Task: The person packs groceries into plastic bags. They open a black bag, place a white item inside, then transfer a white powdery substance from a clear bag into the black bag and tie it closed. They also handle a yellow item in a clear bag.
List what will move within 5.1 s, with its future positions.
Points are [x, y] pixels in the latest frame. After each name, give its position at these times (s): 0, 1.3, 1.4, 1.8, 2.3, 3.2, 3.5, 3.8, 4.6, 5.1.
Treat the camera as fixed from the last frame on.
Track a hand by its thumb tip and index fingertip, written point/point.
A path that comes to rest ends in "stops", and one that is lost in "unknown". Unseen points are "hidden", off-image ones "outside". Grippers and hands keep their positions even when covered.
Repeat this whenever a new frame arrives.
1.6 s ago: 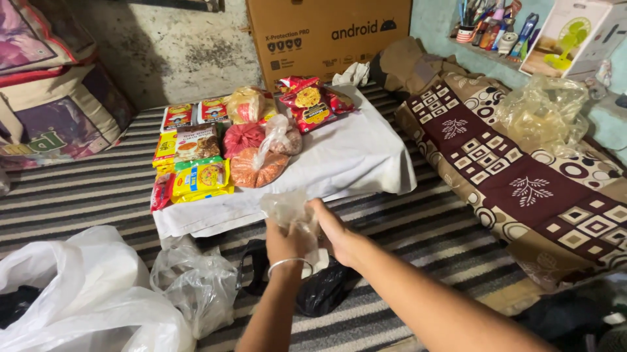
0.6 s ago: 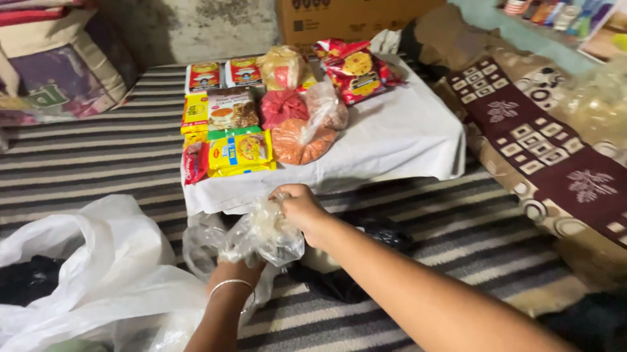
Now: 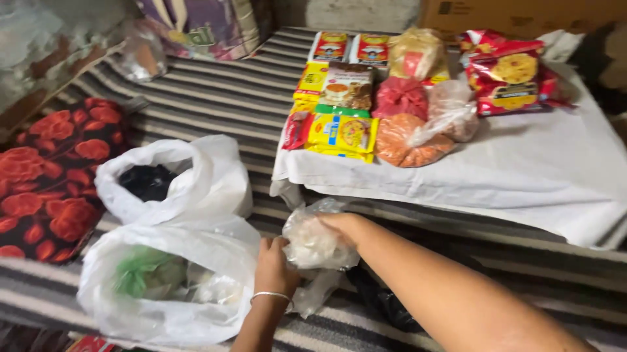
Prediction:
small crumpled clear plastic bag: [315, 240] [313, 241] [328, 235] [457, 268] outside hidden hidden hidden hidden hidden
large translucent plastic bag: [310, 286] [345, 229] [361, 227] [482, 248] [624, 281] [551, 299] [546, 301] [545, 327] stops
left hand: [297, 271]/[290, 244] [280, 226]/[307, 217] [300, 217]/[328, 209] [499, 246]/[523, 244] outside outside outside outside outside outside
right hand: [302, 221]/[296, 231] [304, 286]/[330, 213] [312, 290]/[343, 211] [435, 312]/[480, 237] outside outside outside outside outside outside

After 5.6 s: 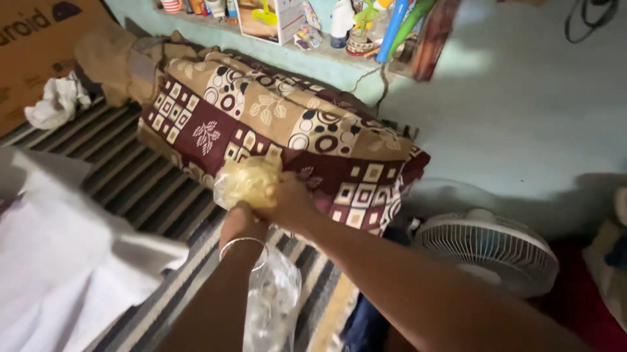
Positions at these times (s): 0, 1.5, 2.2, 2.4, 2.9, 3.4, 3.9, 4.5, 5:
large translucent plastic bag: [270, 303] [256, 269] [273, 106] [306, 124] [287, 111] [296, 102] [303, 133] stops
crumpled yellowish plastic bag: [248, 184] [236, 304] [258, 88] [307, 92] [286, 71] [301, 70] [302, 119] stops
left hand: [272, 216]/[255, 208] [199, 343]/[137, 282] [271, 142]/[273, 93] [301, 119]/[301, 78] [302, 164]/[287, 102] [301, 137]/[285, 102] [222, 258]/[202, 228] outside outside
right hand: [255, 207]/[270, 197] [217, 282]/[215, 277] [268, 148]/[275, 142] [278, 124]/[276, 116] [289, 101]/[290, 88] [293, 93]/[303, 90] [191, 246]/[195, 234] outside outside

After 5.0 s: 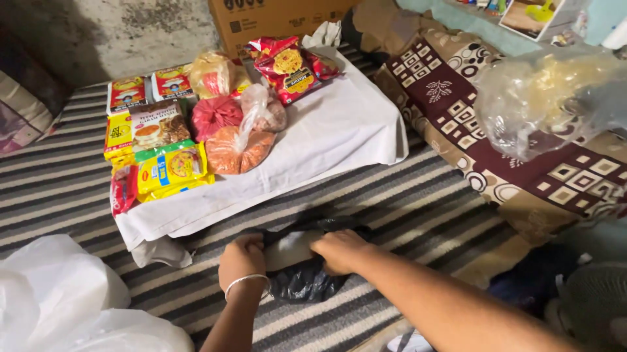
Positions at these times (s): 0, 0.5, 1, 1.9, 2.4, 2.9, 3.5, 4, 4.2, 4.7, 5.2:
black plastic bag: [299, 262] [310, 242] [309, 242] [316, 245] [322, 250] [317, 256] [303, 276] [303, 263] [310, 273] [310, 277] [304, 280]
left hand: [255, 243]/[259, 239] [273, 195]/[281, 195] [268, 214]/[256, 214] [292, 236]/[269, 204] [300, 241]/[280, 213] [267, 252]/[268, 233] [249, 257]/[242, 245] [275, 250]/[228, 227] [305, 249]/[265, 221] [277, 244]/[272, 230] [287, 258]/[285, 255]
right hand: [324, 266]/[316, 250] [313, 234]/[313, 229] [331, 222]/[319, 211] [332, 234]/[319, 193] [340, 243]/[360, 223] [336, 228]/[345, 221] [310, 205]/[308, 210] [295, 202]/[294, 200] [284, 227]/[290, 227] [274, 247]/[260, 233] [284, 240]/[276, 235]

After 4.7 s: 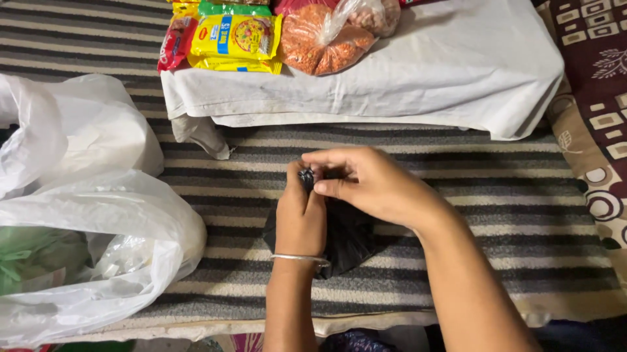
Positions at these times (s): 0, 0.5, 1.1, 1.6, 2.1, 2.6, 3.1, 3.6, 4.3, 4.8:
black plastic bag: [338, 233] [332, 236] [336, 242] [318, 234] [319, 237] [314, 232] [314, 233] [331, 238] [328, 237] [318, 236]
left hand: [317, 183]/[316, 164] [324, 205]/[322, 201] [305, 200]/[296, 200] [262, 235]/[255, 236] [255, 193]/[265, 217] [238, 214]/[246, 234] [244, 217]/[255, 235] [304, 198]/[302, 192] [310, 209]/[312, 211] [303, 214]/[283, 230]
right hand: [315, 188]/[302, 163] [329, 184]/[321, 173] [307, 195]/[302, 196] [345, 193]/[360, 198] [347, 148]/[348, 173] [371, 169]/[368, 180] [369, 165]/[368, 182] [320, 162]/[315, 174] [315, 191]/[309, 194] [330, 227]/[325, 226]

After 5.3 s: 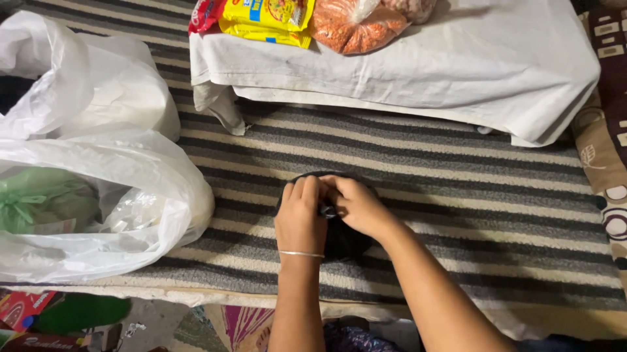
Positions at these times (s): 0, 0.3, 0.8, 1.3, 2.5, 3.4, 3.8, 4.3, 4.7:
black plastic bag: [333, 217] [334, 217] [324, 216] [324, 210] [320, 208] [321, 206] [322, 205] [315, 198] [317, 202]
left hand: [318, 199]/[320, 192] [312, 199]/[306, 193] [307, 208]/[299, 209] [334, 204]/[317, 170] [309, 198]/[303, 177] [312, 198]/[306, 172] [312, 198]/[306, 172] [319, 196]/[304, 168] [321, 199]/[307, 169]
right hand: [323, 193]/[314, 188] [320, 196]/[312, 197] [332, 190]/[334, 190] [331, 190]/[324, 169] [315, 189]/[314, 175] [317, 190]/[311, 168] [318, 190]/[312, 167] [322, 183]/[317, 167] [323, 188]/[320, 168]

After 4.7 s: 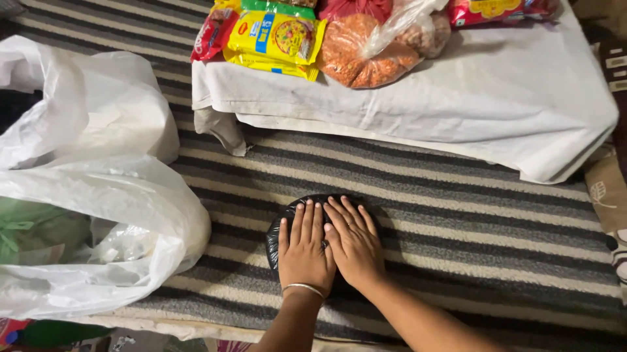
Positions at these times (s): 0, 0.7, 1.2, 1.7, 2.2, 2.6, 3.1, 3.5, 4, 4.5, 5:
black plastic bag: [325, 241] [323, 254] [317, 260] [323, 261] [328, 259] [321, 260] [309, 259] [321, 274] [340, 262] [442, 202] outside
left hand: [329, 238]/[316, 204] [307, 254]/[284, 219] [281, 266]/[270, 241] [316, 290]/[299, 244] [305, 279]/[292, 235] [299, 268]/[284, 227] [288, 260]/[279, 215] [295, 264]/[284, 216] [302, 238]/[307, 228] [433, 208]/[445, 199] outside/[618, 103]
right hand: [332, 227]/[329, 204] [317, 256]/[320, 221] [312, 265]/[318, 250] [327, 255]/[319, 243] [325, 253]/[320, 243] [315, 250]/[312, 242] [311, 246]/[309, 237] [317, 250]/[318, 242] [346, 232]/[344, 217] [458, 132]/[444, 110] outside

